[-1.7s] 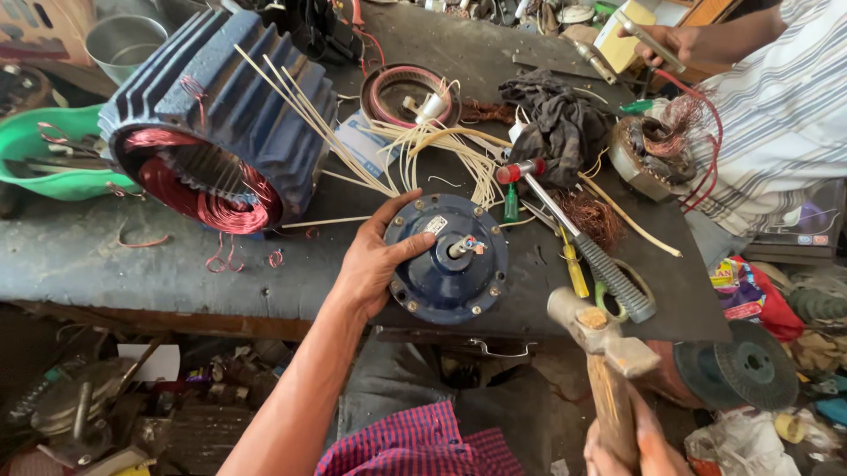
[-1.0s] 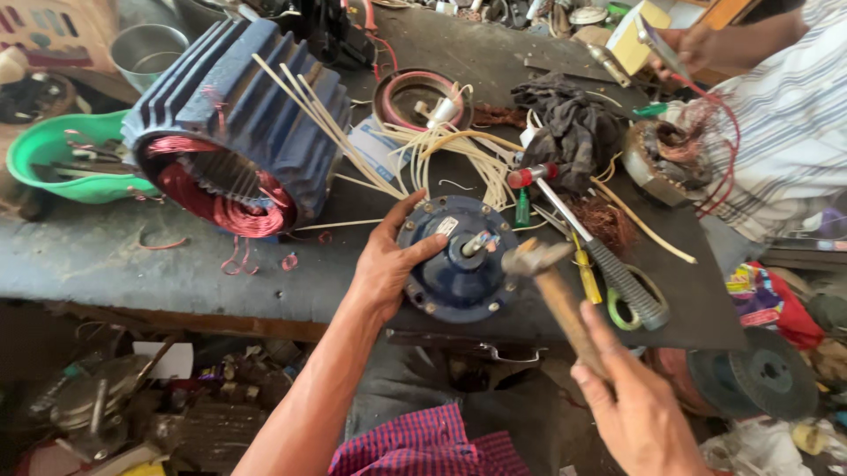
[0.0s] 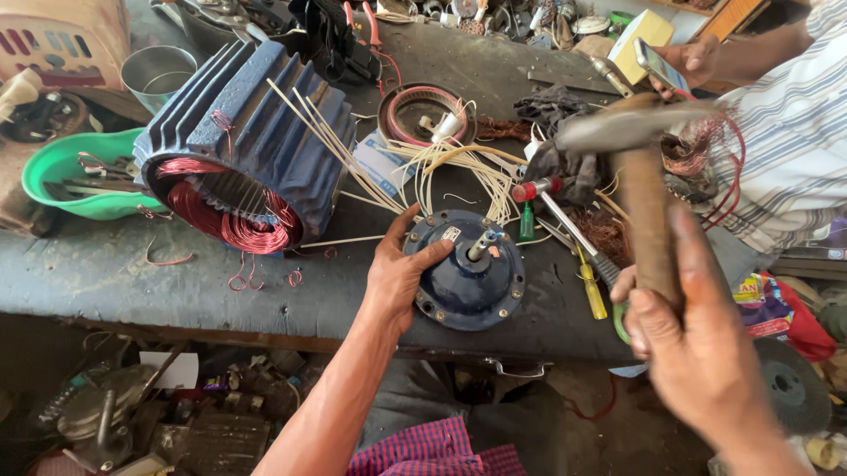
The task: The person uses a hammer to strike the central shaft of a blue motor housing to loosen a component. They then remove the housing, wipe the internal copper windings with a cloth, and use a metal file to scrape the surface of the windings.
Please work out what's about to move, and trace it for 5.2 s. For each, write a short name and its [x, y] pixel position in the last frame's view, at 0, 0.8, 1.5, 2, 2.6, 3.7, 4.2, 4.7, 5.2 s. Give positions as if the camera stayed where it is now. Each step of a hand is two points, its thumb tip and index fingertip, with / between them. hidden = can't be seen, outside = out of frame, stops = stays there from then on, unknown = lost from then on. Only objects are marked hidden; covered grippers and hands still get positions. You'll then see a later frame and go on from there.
wooden-handled hammer: [647, 218] [590, 265] [602, 297] [602, 297] [602, 297] [602, 297] [602, 297] [602, 297] [590, 290]
round dark blue motor housing with shaft: [466, 270] [469, 271] [468, 279] [478, 297] [467, 383] [468, 392] [472, 310] [474, 293] [478, 290]
left hand: [450, 245]/[423, 206] [452, 247]/[416, 207] [454, 259]/[422, 205] [474, 317]/[449, 225] [427, 416]/[443, 328] [420, 407]/[435, 335] [458, 332]/[427, 239] [478, 290]/[457, 217] [504, 331]/[474, 223]
right hand: [603, 301]/[616, 250] [611, 342]/[623, 268] [530, 276]/[526, 247] [540, 297]/[539, 267] [517, 411]/[534, 397] [508, 430]/[525, 371] [522, 307]/[527, 286] [529, 278]/[511, 275] [621, 330]/[636, 283]

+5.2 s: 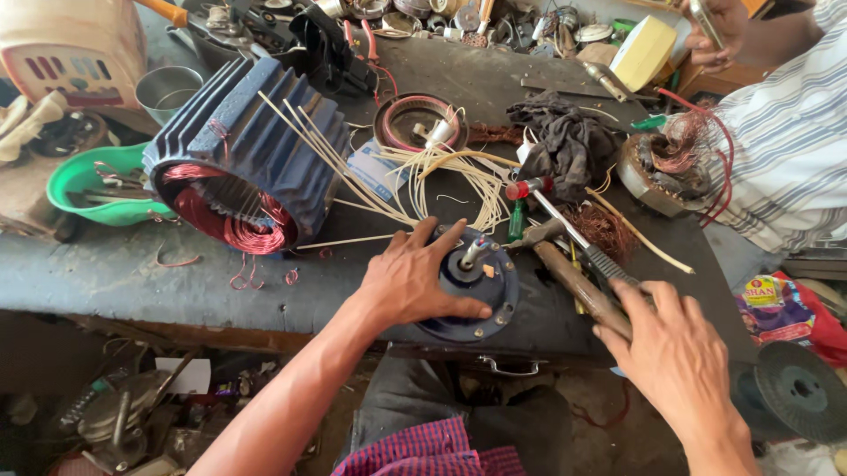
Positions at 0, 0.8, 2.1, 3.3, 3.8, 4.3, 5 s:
wooden-handled hammer: [580, 287] [541, 298] [622, 265] [549, 295] [569, 342] [570, 321] [555, 297]
left hand: [483, 321]/[458, 219] [478, 321]/[450, 215] [478, 321]/[448, 214] [470, 323]/[440, 217] [453, 340]/[436, 215] stops
right hand: [601, 323]/[615, 276] [578, 364]/[574, 300] [604, 330]/[616, 259] [590, 366]/[587, 297] [615, 413]/[608, 349] [605, 380]/[607, 319] [596, 363]/[590, 291]

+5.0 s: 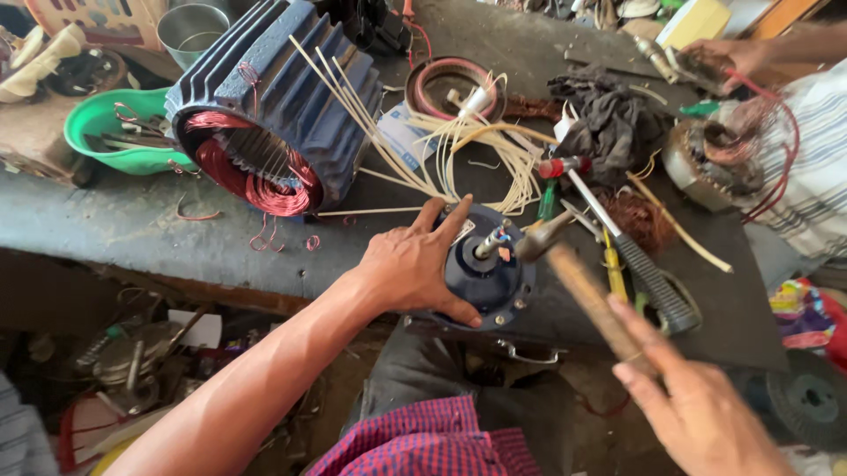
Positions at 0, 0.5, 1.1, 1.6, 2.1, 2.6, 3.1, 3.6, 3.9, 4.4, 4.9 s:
wooden-handled hammer: [586, 294] [582, 275] [631, 253] [595, 305] [590, 311] [576, 292] [616, 244] [640, 295] [640, 295] [626, 270] [635, 265]
left hand: [472, 331]/[463, 195] [473, 330]/[466, 193] [467, 331]/[466, 194] [464, 329]/[468, 193] [463, 329]/[470, 194] [458, 330]/[469, 194] [454, 335]/[470, 195] [460, 331]/[462, 178] [457, 271]/[439, 176] [496, 263]/[508, 185] [509, 253]/[501, 169]
right hand: [629, 369]/[632, 292] [615, 364]/[631, 294] [618, 352]/[632, 278] [628, 391]/[634, 318] [625, 395]/[636, 327] [604, 364]/[614, 297] [613, 286]/[624, 241] [543, 264]/[540, 232] [537, 242]/[531, 212] [597, 269]/[618, 224] [628, 280]/[645, 249]

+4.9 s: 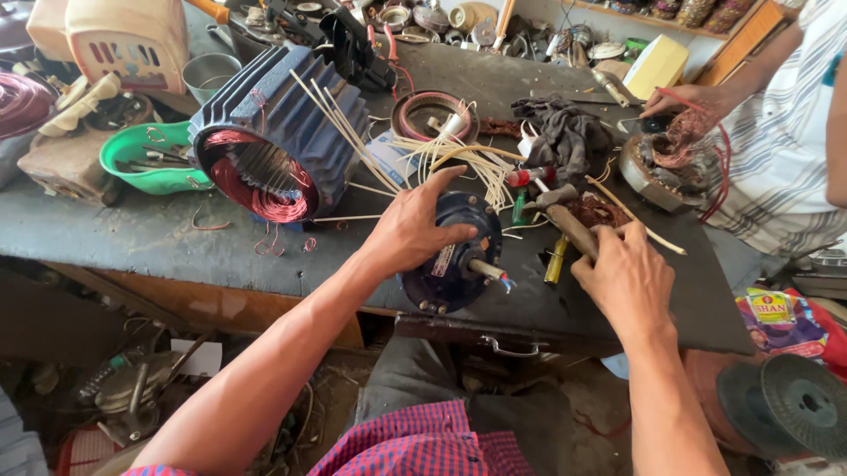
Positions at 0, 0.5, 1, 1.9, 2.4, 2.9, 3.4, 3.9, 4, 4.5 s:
wooden-handled hammer: [586, 245] [598, 310] [551, 313] [556, 310] [578, 310] [613, 336] [528, 304] [599, 259] [599, 250] [583, 271]
round dark blue motor housing with shaft: [450, 253] [451, 251] [455, 248] [453, 244] [456, 241] [456, 242] [457, 240] [453, 235] stops
left hand: [473, 234]/[462, 166] [468, 234]/[468, 158] [474, 233]/[484, 155] [473, 228]/[482, 147] [475, 228]/[485, 146] [475, 227]/[484, 143] [480, 228]/[495, 139] [478, 211]/[489, 142] [473, 206]/[483, 143] [447, 184]/[462, 149]
right hand: [585, 260]/[597, 233] [593, 331]/[607, 291] [551, 337]/[569, 292] [554, 336]/[579, 290] [565, 338]/[590, 297] [574, 338]/[592, 302] [538, 334]/[559, 293] [594, 275]/[618, 234] [593, 265]/[611, 225] [500, 249]/[508, 208]

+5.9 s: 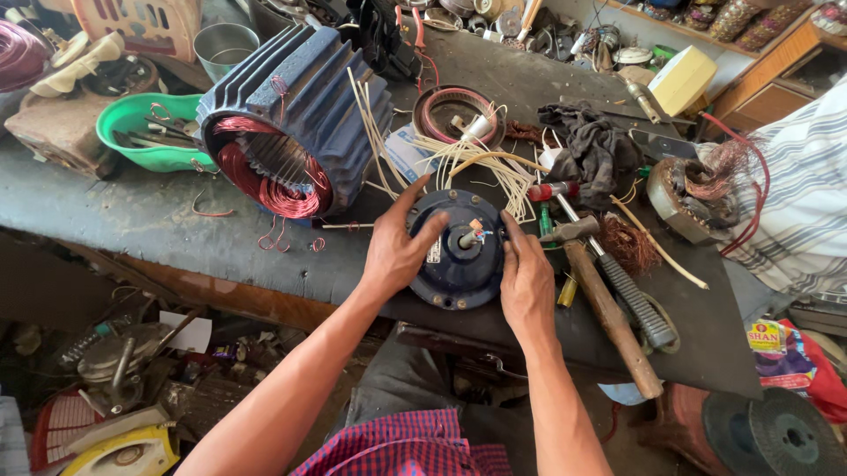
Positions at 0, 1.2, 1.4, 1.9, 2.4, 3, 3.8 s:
wooden-handled hammer: [602, 301] [602, 301] [602, 301] [602, 301] [595, 275] [575, 279] [550, 284]
round dark blue motor housing with shaft: [457, 249] [458, 269] [459, 270] [459, 267] stops
left hand: [444, 217]/[427, 178] [453, 249]/[429, 190] [453, 250]/[428, 190] [454, 239]/[433, 203] [437, 218]/[442, 204] stops
right hand: [510, 244]/[507, 213] [515, 257]/[507, 223] [514, 256]/[506, 223] [517, 260]/[520, 228] [604, 316]/[614, 270] [598, 340]/[597, 286] [579, 339]/[580, 281]

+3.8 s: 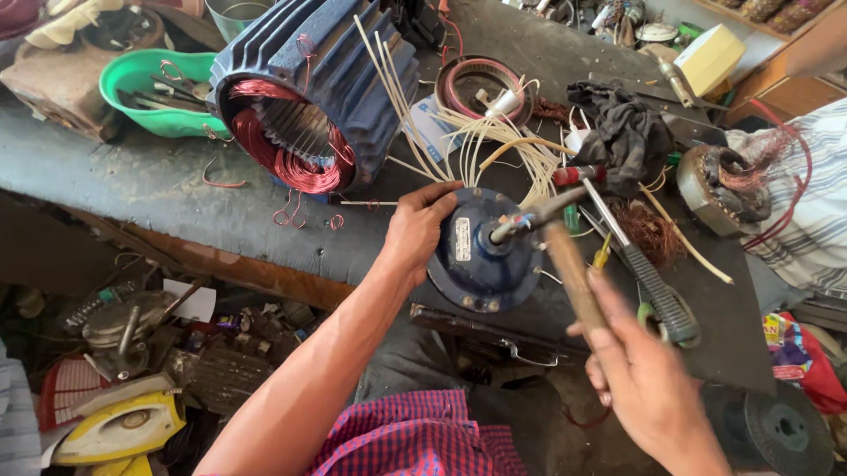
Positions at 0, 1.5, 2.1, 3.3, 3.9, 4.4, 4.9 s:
wooden-handled hammer: [576, 278] [578, 304] [634, 251] [565, 306] [611, 259] [644, 306] [634, 277]
right hand: [608, 340]/[612, 278] [603, 369]/[602, 308] [641, 333]/[648, 263] [605, 371]/[608, 310] [619, 319]/[633, 250] [655, 375]/[669, 308] [650, 350]/[660, 280]

